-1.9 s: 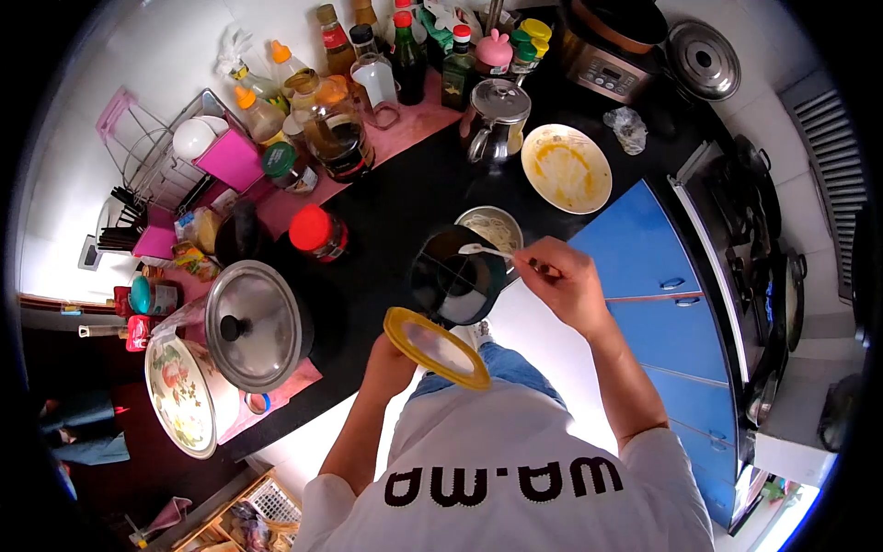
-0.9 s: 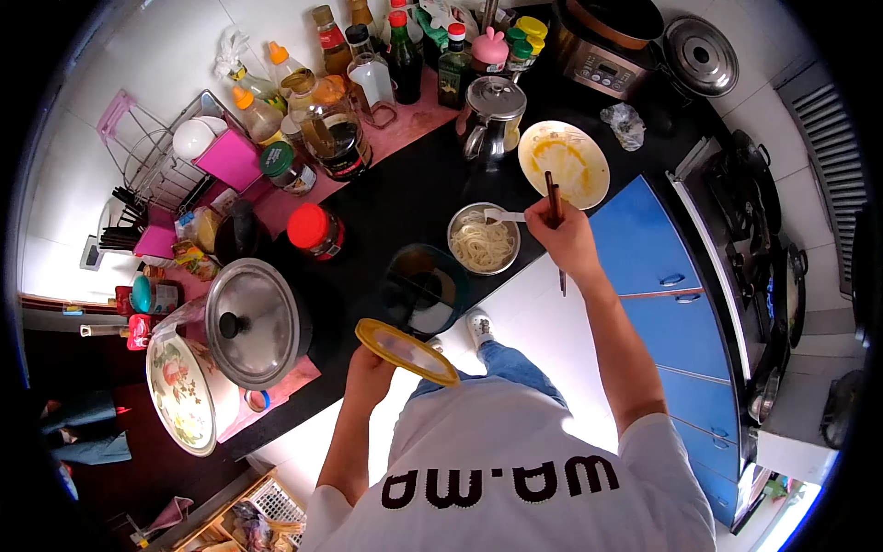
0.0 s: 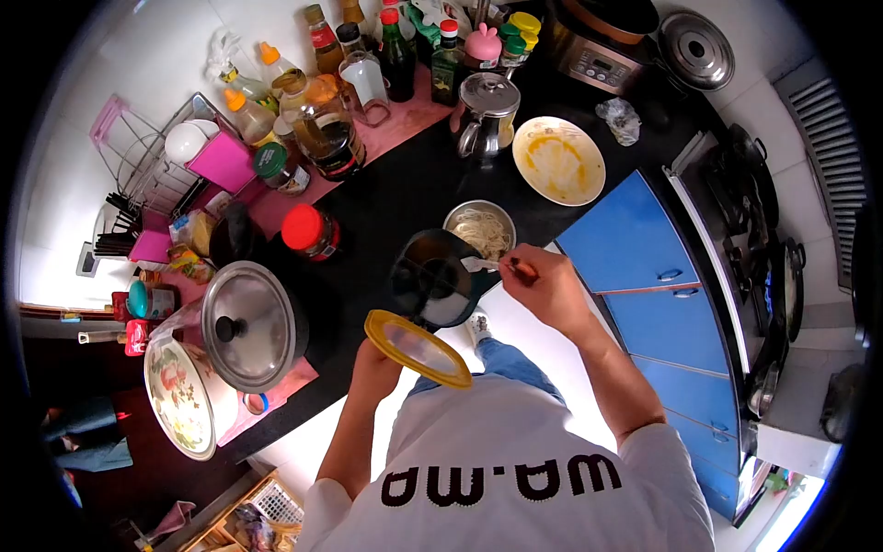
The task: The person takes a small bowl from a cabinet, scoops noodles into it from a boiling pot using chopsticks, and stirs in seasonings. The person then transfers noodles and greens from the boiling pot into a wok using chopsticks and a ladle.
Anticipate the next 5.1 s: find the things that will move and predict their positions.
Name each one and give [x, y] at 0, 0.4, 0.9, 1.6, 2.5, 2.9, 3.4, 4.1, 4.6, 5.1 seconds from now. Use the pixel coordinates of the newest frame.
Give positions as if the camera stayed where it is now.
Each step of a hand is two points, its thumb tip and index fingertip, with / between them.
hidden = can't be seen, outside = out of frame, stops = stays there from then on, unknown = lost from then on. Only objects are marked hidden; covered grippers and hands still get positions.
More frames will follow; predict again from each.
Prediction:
dark seasoning box with yellow hinged lid: [433, 290] [440, 290] [435, 290] [421, 293] [431, 283] [443, 291] [396, 204] [408, 129] stops
small white seasoning spoon: [481, 264] [494, 250] [501, 234] [514, 221] [482, 261] [450, 240] hidden hidden hidden hidden
pair of dark wooden chopsticks: [521, 268] [512, 261] [554, 236] [571, 229] [518, 285] [495, 263] [579, 216] [497, 240] [204, 354] [174, 379]
floral enamel pot lid: [178, 397] [178, 397] [178, 397] [178, 397] [178, 397] [178, 397] [178, 397] [178, 397] [173, 404] [153, 463]
left hand: [413, 340]/[414, 330] [417, 342]/[418, 333] [412, 340]/[412, 332] [402, 342]/[403, 335] [412, 332]/[413, 322] [419, 338]/[419, 330] [381, 248]/[391, 256] [384, 242]/[374, 222] [162, 403]/[152, 397] [142, 470]/[131, 465]
right hand: [509, 272]/[510, 265] [499, 279]/[503, 273] [523, 238]/[529, 240] [542, 226]/[546, 226] [508, 286]/[509, 271] [483, 264]/[475, 245] [568, 209]/[557, 199] [564, 215]/[545, 216] [199, 332]/[203, 332] [173, 387]/[175, 381]

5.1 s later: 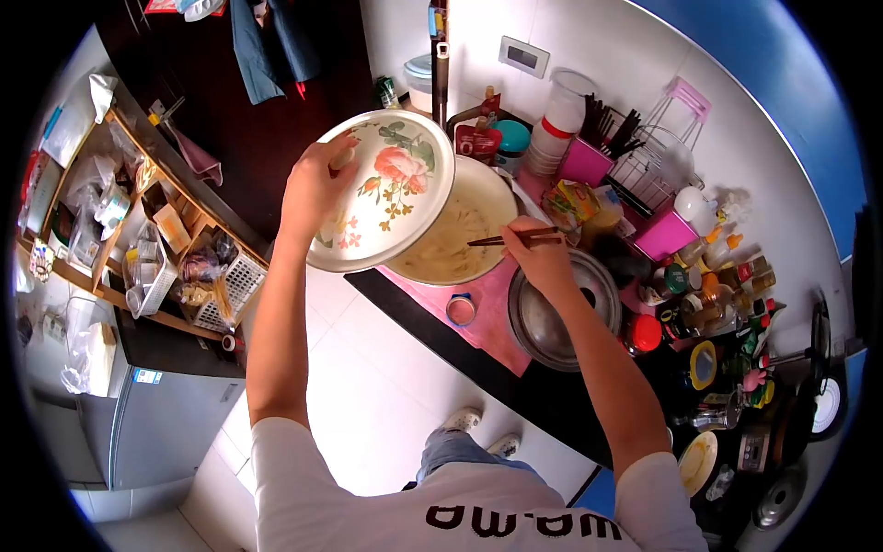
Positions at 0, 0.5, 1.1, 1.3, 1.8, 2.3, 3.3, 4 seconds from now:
pair of dark wooden chopsticks: [516, 237] [494, 231] [674, 348] [711, 439] [673, 489] [675, 485] [682, 485] [678, 499]
floral enamel pot lid: [375, 190] [354, 208] [428, 226] [455, 226] [461, 213] [447, 209] [447, 220] [447, 220]
large soy sauce bottle: [690, 312] [690, 312] [690, 312] [690, 312] [690, 312] [690, 312] [689, 317] [635, 425]
left hand: [352, 165]/[351, 143] [329, 185]/[327, 163] [425, 201]/[431, 183] [453, 209]/[463, 190] [462, 190]/[468, 162] [449, 191]/[457, 177] [724, 321]/[714, 319] [688, 440]/[674, 440]
right hand: [505, 235]/[511, 237] [486, 223]/[489, 230] [711, 356]/[707, 353] [732, 450]/[728, 444] [673, 486]/[673, 487] [675, 483]/[677, 485] [680, 485]/[683, 484] [683, 495]/[677, 496]

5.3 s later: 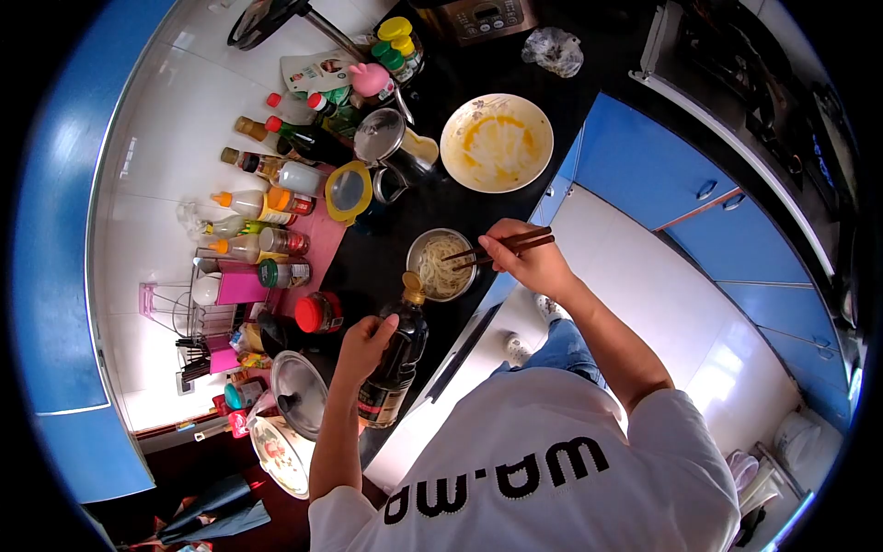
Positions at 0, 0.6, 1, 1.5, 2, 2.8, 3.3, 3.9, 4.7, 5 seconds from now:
pair of dark wooden chopsticks: [499, 248] [500, 247] [499, 247] [500, 246] [498, 245] [496, 247] [468, 256] [461, 257] [471, 230] [444, 259]
large soy sauce bottle: [395, 352] [395, 352] [395, 352] [395, 352] [395, 353] [396, 352] [312, 287] [290, 243] stops
right hand: [485, 243]/[490, 249] [485, 240]/[491, 249] [485, 239]/[491, 248] [485, 239]/[491, 248] [484, 239]/[490, 247] [481, 240]/[487, 249] [455, 260]/[459, 255] [442, 255]/[447, 251] [458, 215]/[466, 220] [431, 260]/[442, 262]

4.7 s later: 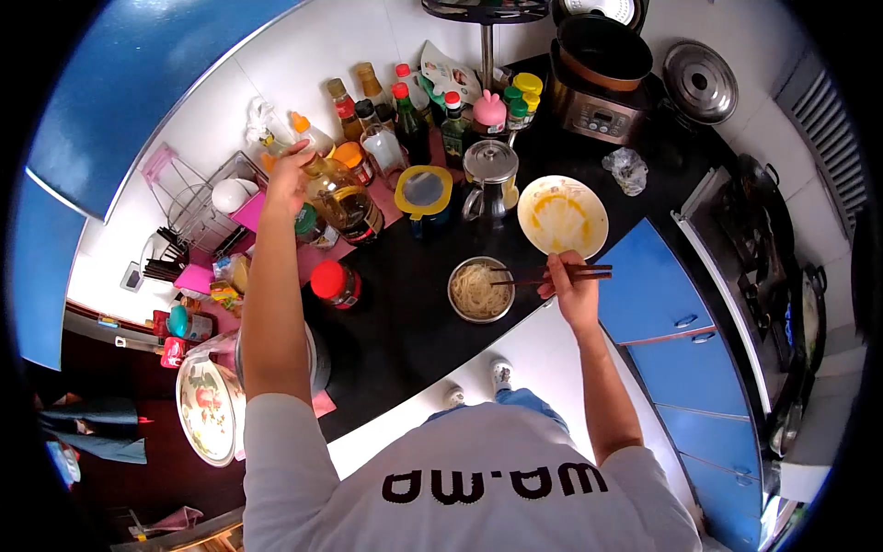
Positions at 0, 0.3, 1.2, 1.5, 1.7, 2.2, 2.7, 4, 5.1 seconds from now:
pair of dark wooden chopsticks: [552, 275] [532, 287] [531, 276] [516, 299] [538, 296] [602, 310] [645, 343] [714, 467] [835, 403]
small steel bowl of noodles: [481, 290] [481, 290] [481, 290] [485, 295] [485, 297] [510, 298] [545, 314] [694, 424] [766, 358]
left hand: [312, 151]/[311, 141] [312, 148]/[311, 140] [461, 309]/[450, 294] [458, 304]/[454, 302] [460, 309]/[455, 306] [483, 307]/[476, 303] [516, 321]/[509, 314] [674, 418]/[671, 409] [758, 349]/[756, 344]
right hand: [550, 259]/[550, 266] [523, 283]/[527, 289] [527, 269]/[529, 274] [506, 296]/[511, 300] [525, 293]/[529, 298] [595, 294]/[593, 299] [637, 326]/[634, 329] [707, 466]/[714, 463] [832, 384]/[830, 382]

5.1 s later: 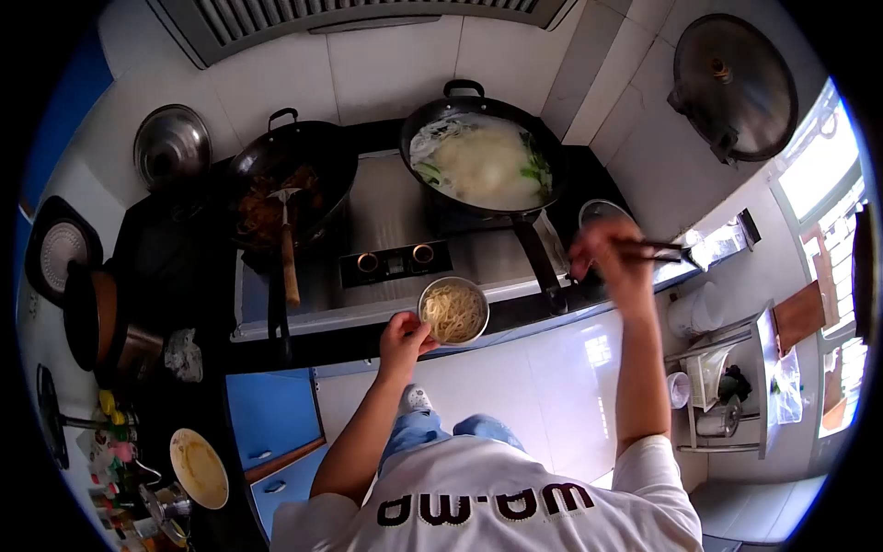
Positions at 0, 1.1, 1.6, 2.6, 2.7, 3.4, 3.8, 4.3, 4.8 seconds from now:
pair of dark wooden chopsticks: [639, 251] [536, 133] [512, 123] [535, 131] [525, 145] [509, 152] [500, 145] [561, 125] [509, 142]
small steel bowl of noodles: [453, 310] [480, 275] stops
left hand: [428, 324]/[421, 320] [423, 264]/[435, 256] [427, 288]/[433, 271] [408, 323]/[408, 312] [413, 320]/[412, 309] [432, 314]/[432, 305] [449, 317]/[450, 307] [414, 343]/[414, 335] [407, 347]/[407, 339]
right hand: [592, 243]/[583, 239] [528, 132]/[531, 133] [508, 112]/[512, 121] [527, 112]/[539, 125] [517, 121]/[527, 134] [507, 136]/[507, 143] [504, 146]/[504, 146] [555, 108]/[551, 117] [519, 126]/[515, 132]

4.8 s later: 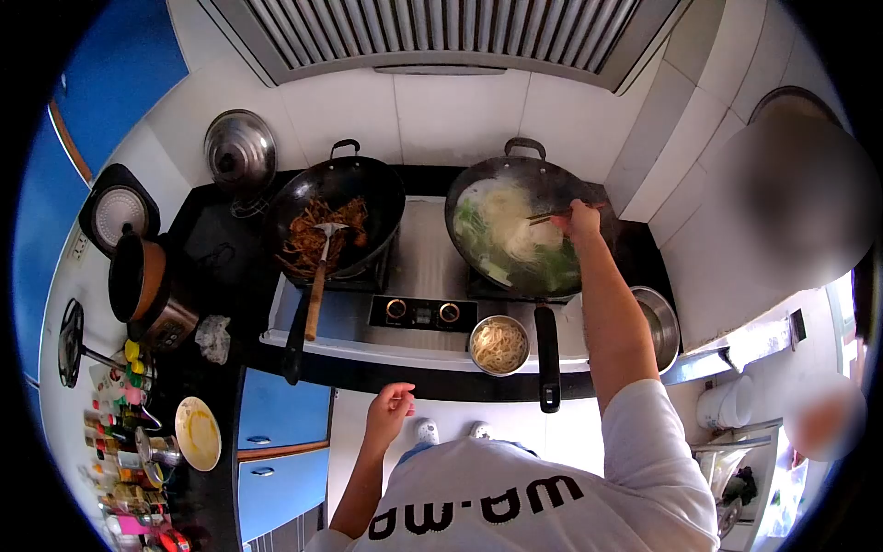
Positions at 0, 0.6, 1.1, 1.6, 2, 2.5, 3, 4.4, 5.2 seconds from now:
pair of dark wooden chopsticks: [559, 214] [559, 205] [607, 129] [647, 72] [647, 70] [646, 58] [651, 50] [457, 13] [348, 156]
metal ladle with wooden handle: [322, 270] [322, 270] [322, 270] [322, 270] [321, 268] [285, 239] [374, 230] [318, 185] [248, 220]
bunch of boiled white noodles: [513, 221] [494, 207] [525, 141] [555, 97] [552, 95] [548, 92] [557, 73] [339, 71] [291, 240]
left hand: [409, 396]/[412, 389] [403, 400]/[404, 392] [417, 393]/[421, 385] [325, 346]/[324, 331] [318, 324]/[306, 295] [269, 287]/[260, 265] [311, 262]/[327, 248] [259, 202]/[269, 203] [225, 260]/[226, 248]
right hand: [571, 199]/[567, 204] [567, 196]/[562, 201] [620, 123]/[610, 126] [662, 70]/[653, 70] [661, 65]/[651, 68] [661, 55]/[651, 56] [669, 52]/[657, 50] [481, 4]/[464, 10] [347, 123]/[358, 138]

